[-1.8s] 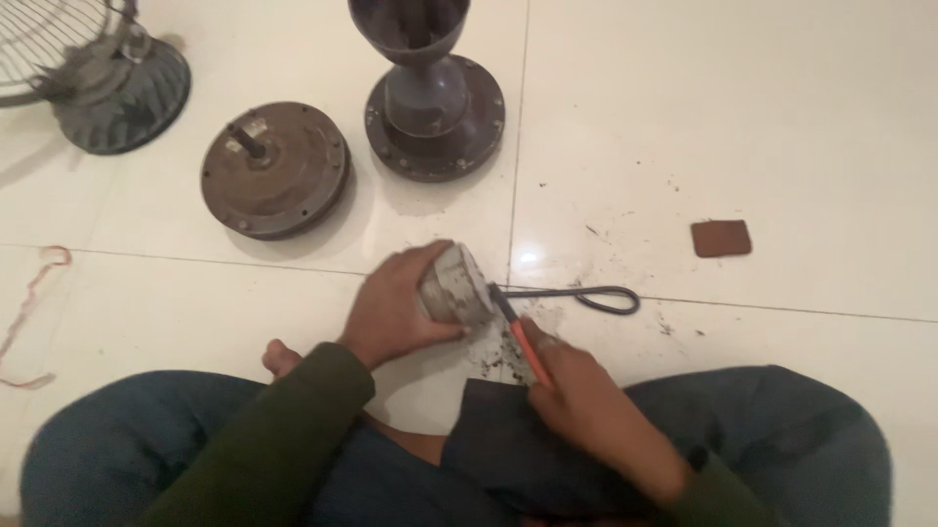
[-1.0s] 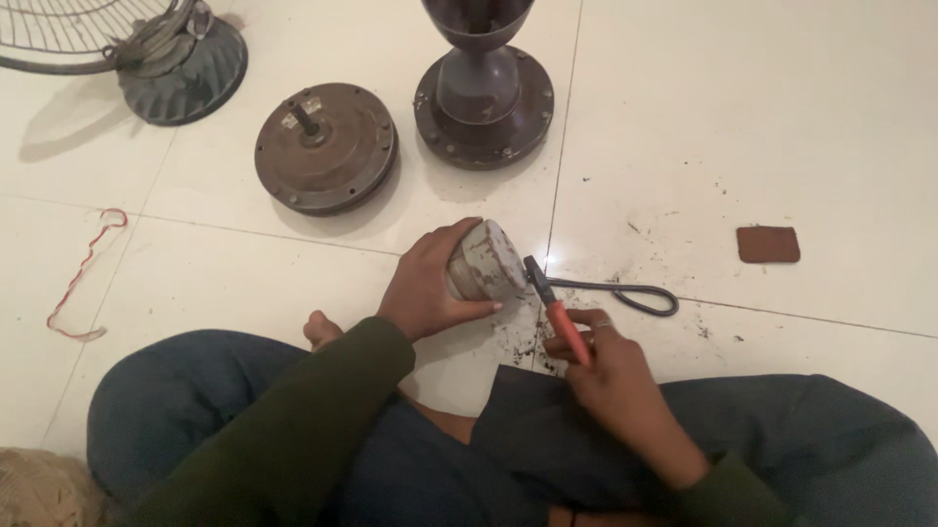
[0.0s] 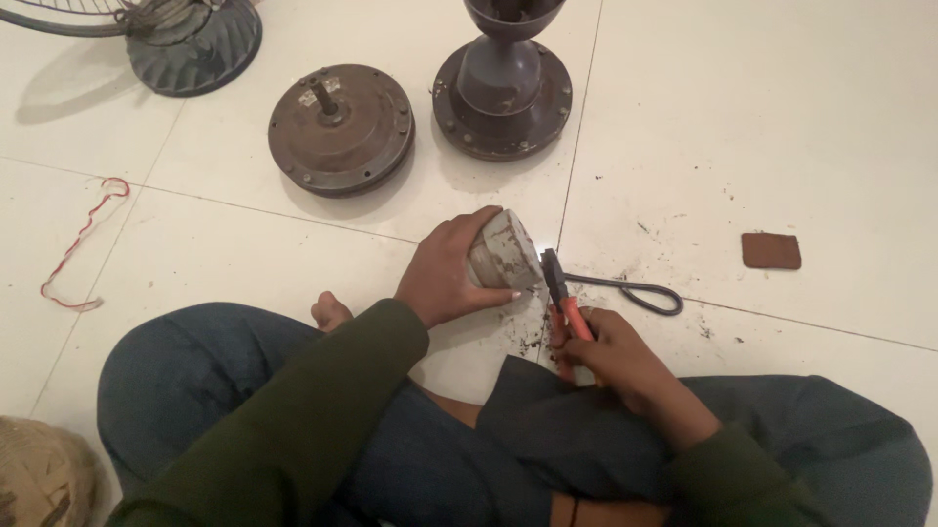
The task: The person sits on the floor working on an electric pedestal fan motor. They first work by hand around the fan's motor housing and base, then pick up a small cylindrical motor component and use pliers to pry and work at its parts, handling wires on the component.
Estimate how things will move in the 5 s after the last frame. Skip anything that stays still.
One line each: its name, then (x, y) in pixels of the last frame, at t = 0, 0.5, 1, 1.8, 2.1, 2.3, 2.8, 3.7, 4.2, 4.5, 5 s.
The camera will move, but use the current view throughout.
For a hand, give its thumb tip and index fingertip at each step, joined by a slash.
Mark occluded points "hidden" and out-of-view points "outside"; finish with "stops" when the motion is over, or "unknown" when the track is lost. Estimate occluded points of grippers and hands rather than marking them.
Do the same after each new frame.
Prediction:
small grey cylindrical motor: (503, 253) (511, 257) (514, 262) (506, 260) (505, 258) (506, 259) (519, 258) (533, 262) (529, 261) (527, 263) (520, 257)
red-handled pliers: (566, 307) (573, 311) (561, 311) (559, 314) (556, 315) (569, 317) (585, 313) (602, 309) (599, 307) (585, 306) (579, 308)
left hand: (513, 297)/(497, 209) (522, 302)/(508, 211) (519, 306)/(511, 215) (514, 305)/(504, 216) (514, 302)/(500, 212) (516, 304)/(503, 213) (530, 306)/(516, 212) (542, 306)/(531, 214) (538, 307)/(527, 215) (536, 309)/(524, 217) (530, 303)/(514, 213)
right hand: (563, 346)/(560, 342) (569, 351)/(567, 341) (559, 361)/(571, 333) (563, 367)/(578, 333) (551, 370)/(566, 317) (570, 369)/(577, 311) (583, 367)/(594, 323) (610, 359)/(612, 314) (611, 335)/(620, 331) (593, 333)/(605, 336) (590, 361)/(594, 330)

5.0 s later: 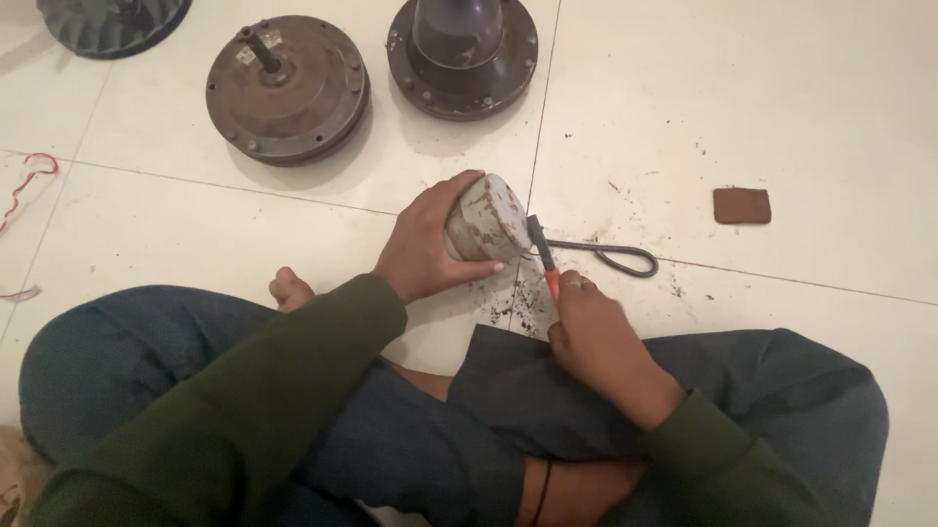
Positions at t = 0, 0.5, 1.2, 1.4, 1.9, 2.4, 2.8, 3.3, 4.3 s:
small grey cylindrical motor: (487, 221) (490, 216) (494, 216) (496, 216) (515, 271) (530, 454) (491, 519) (479, 398) (462, 216)
red-handled pliers: (551, 272) (560, 268) (568, 264) (567, 264) (656, 349) (639, 343) (620, 337) (585, 325) (597, 221)
left hand: (499, 269)/(479, 175) (502, 264)/(480, 169) (509, 270)/(471, 153) (505, 267)/(479, 177) (513, 334)/(538, 253) (442, 522)/(560, 456) outside/(571, 503) outside/(553, 501) (486, 261)/(470, 173)
right hand: (563, 324)/(566, 293) (565, 313)/(575, 275) (572, 297)/(577, 274) (575, 300)/(576, 272) (660, 369)/(651, 322) (727, 469)/(720, 451) (667, 472)/(683, 441) (521, 436)/(508, 402) (585, 271)/(574, 225)

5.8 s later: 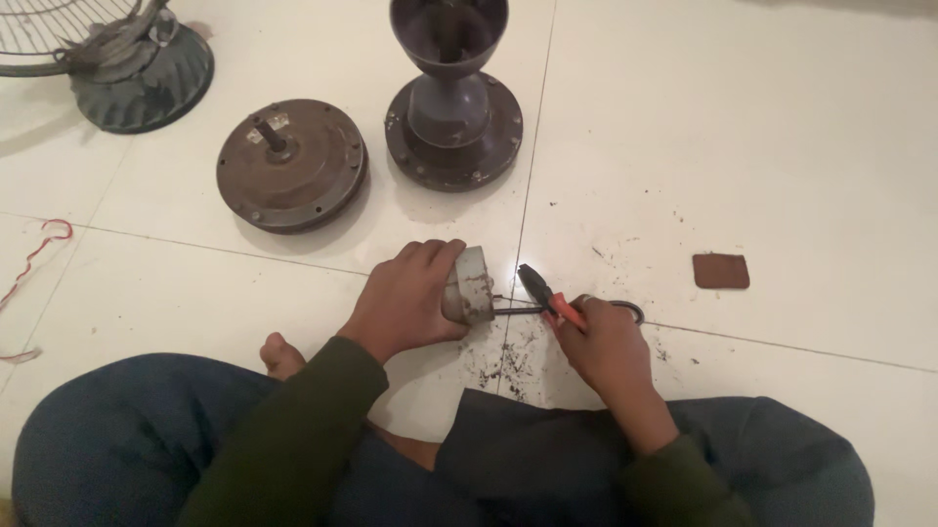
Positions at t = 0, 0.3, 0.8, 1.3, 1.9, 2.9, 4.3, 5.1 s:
small grey cylindrical motor: (467, 287) (457, 283) (461, 286) (459, 285) (513, 295) (509, 304) (484, 300) (474, 294)
red-handled pliers: (555, 303) (537, 320) (581, 338) (586, 355) stops
brown sandpaper piece: (720, 271) (720, 271) (720, 271) (714, 269) (695, 251) (550, 306) (521, 302) (500, 287)
left hand: (463, 333)/(462, 248) (434, 333)/(431, 246) (424, 321)/(421, 286) (449, 331)/(416, 227) (506, 337)/(497, 244) (504, 343)/(516, 256) (460, 263)/(465, 252) (424, 270)/(450, 272)
right hand: (562, 322)/(569, 321) (571, 300)/(579, 285) (541, 346)/(538, 326) (709, 282)/(718, 249) (674, 252)/(687, 240) (554, 300)/(553, 281) (527, 320)/(519, 299) (525, 343)/(516, 310)

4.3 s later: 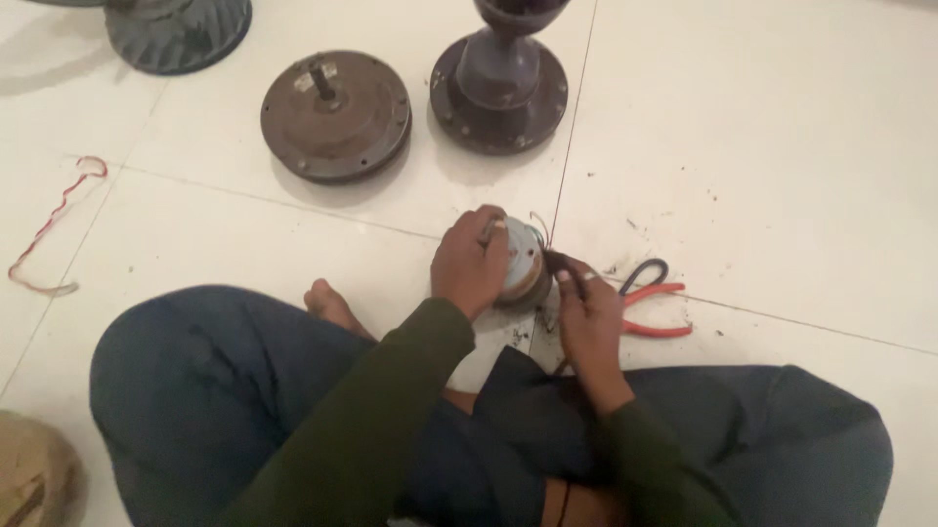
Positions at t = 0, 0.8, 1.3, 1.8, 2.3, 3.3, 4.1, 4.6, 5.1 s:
small grey cylindrical motor: (519, 263) (501, 260) (504, 248) (504, 251) (526, 266) (528, 252) (526, 269) (524, 257) (518, 261)
brown sandpaper piece: (561, 265) (542, 249) (513, 268) (526, 263) (564, 259) (530, 265) (581, 276) (532, 269) (565, 249)
left hand: (499, 226)/(502, 216) (454, 234)/(478, 238) (458, 232)/(476, 243) (457, 228)/(477, 238) (488, 224)/(511, 239) (476, 234)/(503, 238) (476, 232)/(502, 237) (475, 230)/(501, 238) (475, 232)/(499, 243)
right hand: (559, 285)/(553, 265) (556, 307)/(549, 276) (539, 310)/(519, 256) (551, 300)/(535, 258) (570, 281)/(561, 247) (552, 301)/(521, 246) (568, 302)/(587, 256) (545, 297)/(536, 253) (562, 291)/(559, 242)

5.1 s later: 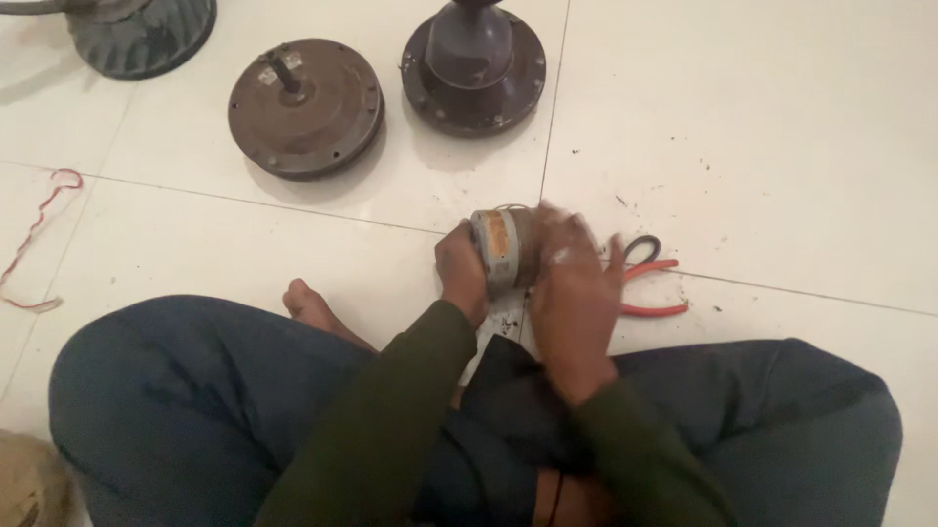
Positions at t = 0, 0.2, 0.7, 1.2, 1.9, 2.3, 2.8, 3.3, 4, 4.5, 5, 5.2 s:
small grey cylindrical motor: (507, 247) (504, 249) (508, 242) (509, 240) (510, 239) (508, 239) (510, 239) (503, 247) (518, 232) (523, 246) (533, 249) (536, 251)
brown sandpaper piece: (544, 231) (538, 228) (520, 233) (516, 232) (504, 257) (515, 233) (522, 239) (539, 232) (520, 250) (614, 224) (592, 242) (585, 239)
left hand: (462, 220)/(488, 230) (462, 220)/(489, 224) (462, 226)/(492, 229) (464, 221)/(491, 221) (475, 216)/(484, 223) (461, 218)/(489, 219) (463, 219)/(487, 219) (457, 214)/(485, 223) (469, 215)/(493, 224) (472, 199)/(495, 208) (501, 200)/(504, 209) (504, 197)/(510, 208)
right hand: (547, 275)/(542, 224) (543, 276)/(541, 231) (545, 281)/(527, 240) (541, 280)/(526, 230) (525, 284)/(507, 247) (540, 278)/(525, 236) (547, 271)/(531, 244) (544, 272)/(546, 240) (545, 276)/(530, 253) (618, 236)/(619, 234) (587, 251)/(591, 249) (582, 238)/(596, 228)

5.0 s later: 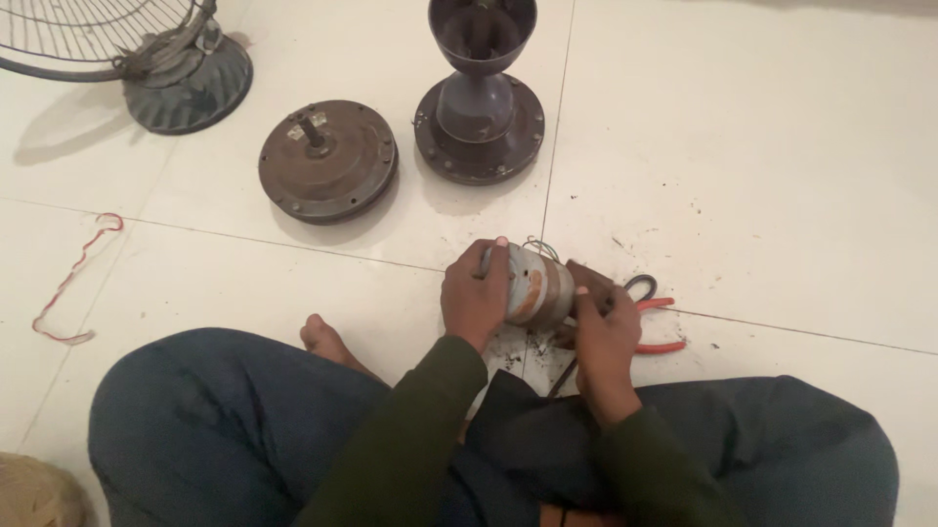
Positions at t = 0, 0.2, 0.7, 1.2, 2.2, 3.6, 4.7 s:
small grey cylindrical motor: (533, 288) (536, 291) (532, 299) (536, 297) (540, 290) (536, 273) (550, 265)
brown sandpaper piece: (591, 283) (583, 279) (570, 277) (575, 282) (573, 274) (566, 275) (591, 270)
left hand: (502, 244)/(506, 251) (505, 241)/(512, 251) (527, 250)/(514, 271) (531, 251)/(517, 274) (521, 245)/(515, 265) (512, 233)/(517, 240) (549, 240)/(535, 223)
right hand: (586, 291)/(591, 289) (580, 279)/(593, 270) (570, 277)/(571, 262) (570, 286)/(563, 274) (570, 289)/(577, 246) (570, 298)/(580, 284) (592, 270)/(598, 230)

